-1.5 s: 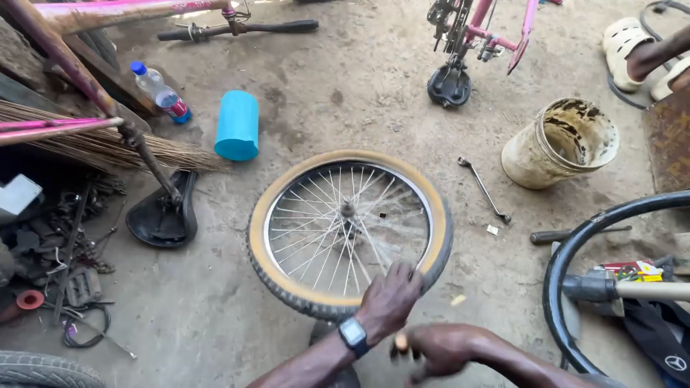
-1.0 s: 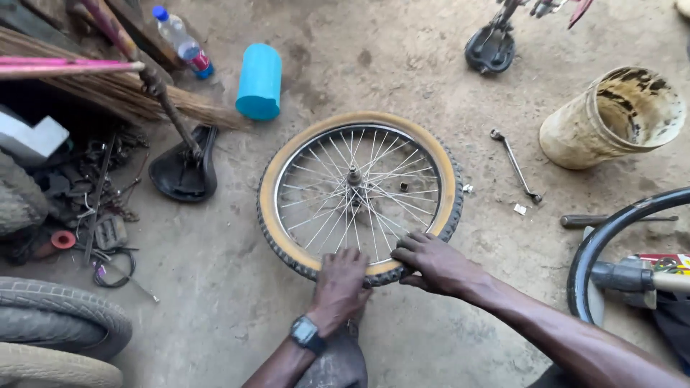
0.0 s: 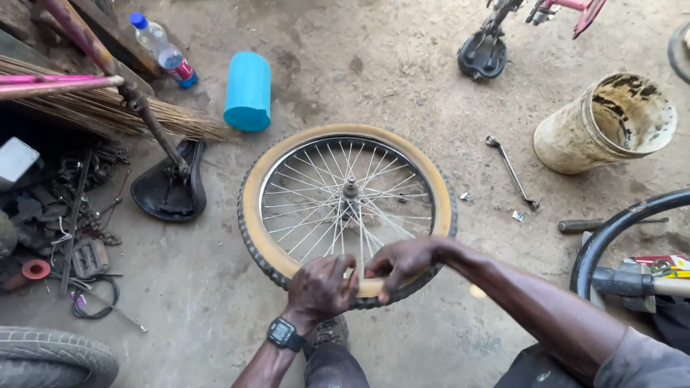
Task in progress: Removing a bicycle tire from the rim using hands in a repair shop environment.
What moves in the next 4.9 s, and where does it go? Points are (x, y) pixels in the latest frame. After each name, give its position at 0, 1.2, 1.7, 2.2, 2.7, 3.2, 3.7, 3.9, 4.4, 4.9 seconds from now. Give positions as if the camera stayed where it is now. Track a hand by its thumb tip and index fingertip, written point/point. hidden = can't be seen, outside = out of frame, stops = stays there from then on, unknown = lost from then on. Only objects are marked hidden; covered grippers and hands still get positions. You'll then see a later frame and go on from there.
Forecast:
bicycle wheel with tan-wall tire: (347, 213) (334, 225) (388, 228) (385, 230) (376, 221) (360, 222) (369, 223) (359, 218) (360, 218) (379, 206)
left hand: (357, 272)/(352, 269) (306, 279)/(297, 287) (374, 259)/(341, 277) (349, 256)/(342, 273) (363, 248)/(341, 279) (340, 266)/(332, 282) (339, 263)/(322, 277) (336, 268)/(331, 286) (342, 265)/(335, 278) (345, 239)/(332, 253)
right hand: (383, 302)/(376, 292) (364, 300)/(370, 293) (354, 284)/(348, 286) (355, 298)/(382, 288) (366, 301)/(368, 291) (381, 282)/(416, 269) (350, 314)/(367, 304) (341, 306)/(353, 296) (343, 292)/(352, 297) (410, 300)/(420, 287)

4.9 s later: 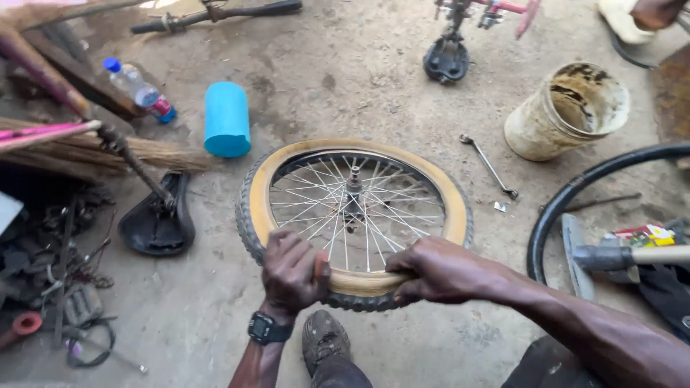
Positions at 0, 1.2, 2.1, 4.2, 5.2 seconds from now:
bicycle wheel with tan-wall tire: (355, 219) (401, 224) (375, 220) (394, 206) (469, 155)
left hand: (325, 254)/(315, 269) (362, 249)/(353, 273) (357, 278)/(352, 276) (368, 246)/(383, 240) (495, 215)/(486, 169)
right hand: (395, 305)/(404, 291) (379, 304)/(382, 295) (401, 295)/(411, 294) (433, 278)/(441, 275) (523, 172)/(538, 209)

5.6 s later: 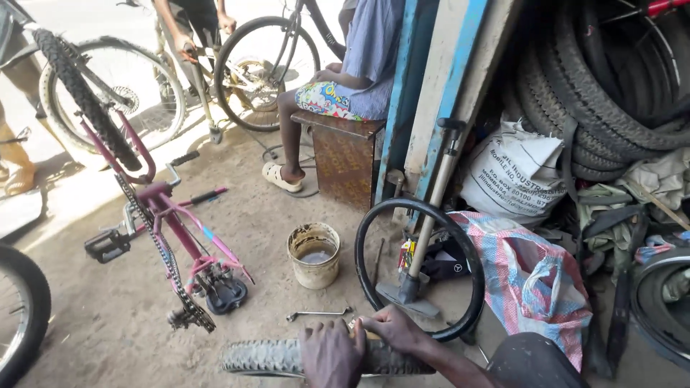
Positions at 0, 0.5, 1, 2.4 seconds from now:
bicycle wheel with tan-wall tire: (323, 358) (318, 370) (317, 379) outside
left hand: (361, 320)/(344, 335) (356, 333)/(337, 348) (342, 343)/(331, 358) (287, 356)/(283, 375)
right hand: (355, 318)/(383, 330) (348, 333)/(361, 357) (335, 350)/(363, 361) (301, 364)/(325, 375)

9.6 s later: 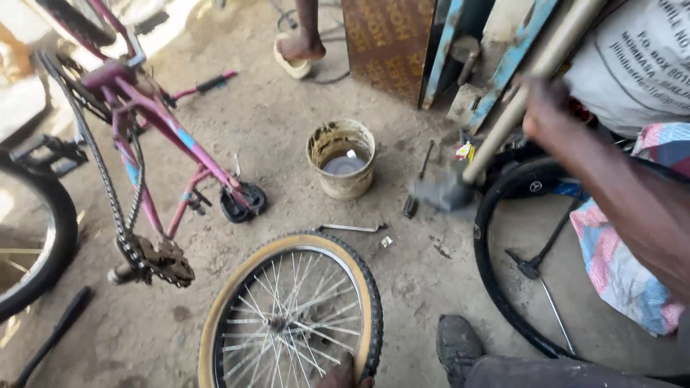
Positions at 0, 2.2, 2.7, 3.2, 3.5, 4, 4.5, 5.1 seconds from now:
bicycle wheel with tan-wall tire: (289, 323) (256, 317) (200, 365) outside outside outside outside (268, 380)
grey floor pump: (517, 108) (291, 50) (291, 50) (291, 50) (291, 50) hidden hidden hidden
right hand: (516, 76)/(533, 81) (341, 337)/(326, 338) outside/(278, 383) outside outside outside/(224, 368) outside outside

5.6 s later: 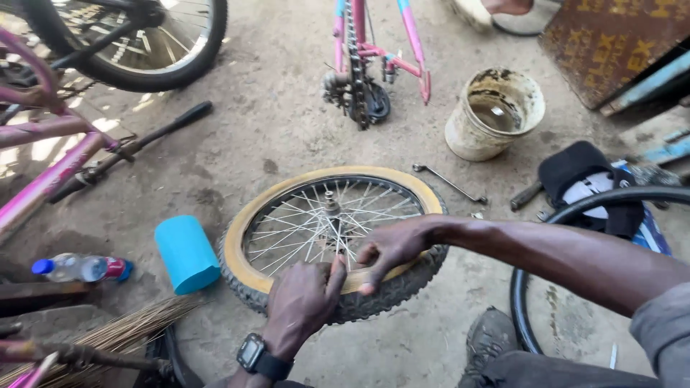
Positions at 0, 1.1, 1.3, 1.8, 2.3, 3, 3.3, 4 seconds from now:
bicycle wheel with tan-wall tire: (334, 239) (354, 289) (343, 283) (313, 286) (327, 222) (330, 233) (332, 235) (318, 244)
left hand: (343, 259)/(324, 296) (262, 247)/(258, 271) (333, 290)/(308, 315) (268, 277)/(251, 311) (296, 257)/(300, 277) (307, 231)/(285, 268) (314, 235)/(295, 274) (335, 257)/(318, 289)
right hand: (364, 291)/(379, 279) (433, 320)/(433, 323) (407, 327)/(412, 317) (385, 289)/(401, 268) (318, 243)/(357, 258) (332, 266)/(358, 263) (354, 285)/(379, 264) (356, 261)/(379, 259)

